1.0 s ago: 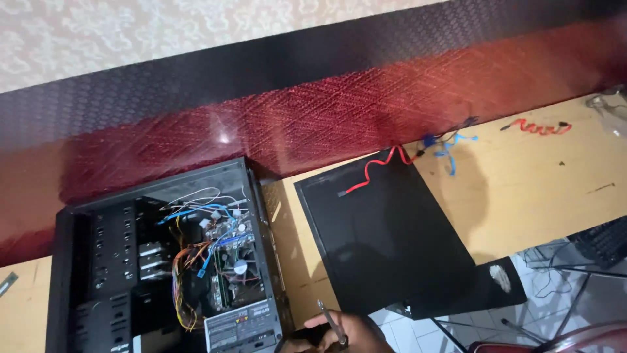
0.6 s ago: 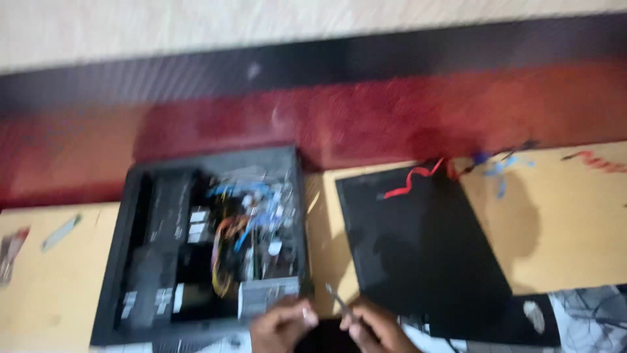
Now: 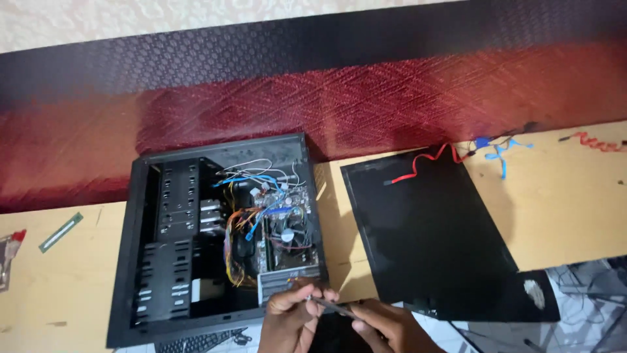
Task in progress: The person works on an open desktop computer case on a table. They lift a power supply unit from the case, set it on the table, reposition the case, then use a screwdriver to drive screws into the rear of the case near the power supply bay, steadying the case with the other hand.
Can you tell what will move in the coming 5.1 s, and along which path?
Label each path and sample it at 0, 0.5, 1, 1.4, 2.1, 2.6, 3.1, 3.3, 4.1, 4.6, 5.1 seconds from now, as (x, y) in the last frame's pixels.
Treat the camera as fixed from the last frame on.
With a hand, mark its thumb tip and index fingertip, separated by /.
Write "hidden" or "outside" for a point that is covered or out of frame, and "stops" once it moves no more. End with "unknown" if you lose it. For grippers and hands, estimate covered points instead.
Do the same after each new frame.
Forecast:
screwdriver with green and black handle: (338, 309) (257, 352) outside outside (406, 323) (387, 286) (370, 299) (369, 300) (366, 300) (365, 299) (372, 294)
left hand: (312, 303)/(309, 284) (221, 342)/(232, 326) outside outside/(257, 350) (407, 339)/(400, 310) (327, 320)/(306, 264) (330, 315)/(308, 267) (335, 309)/(310, 266) (338, 303)/(312, 263) (337, 304)/(312, 263) (335, 312)/(308, 267)
right hand: (352, 320)/(337, 307) outside/(260, 344) outside outside (412, 343)/(400, 320) (405, 295)/(393, 280) (391, 305)/(378, 296) (391, 306)/(378, 298) (391, 306)/(374, 296) (386, 306)/(373, 297) (389, 300)/(381, 286)

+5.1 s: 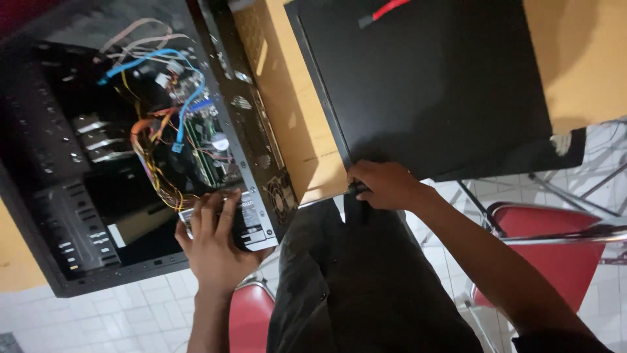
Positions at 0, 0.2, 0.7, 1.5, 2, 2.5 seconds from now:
right hand: (361, 199)/(352, 183) (356, 194)/(350, 184) (362, 206)/(355, 191) (354, 207)/(349, 189) (355, 212)/(350, 191) (346, 198)/(347, 190)

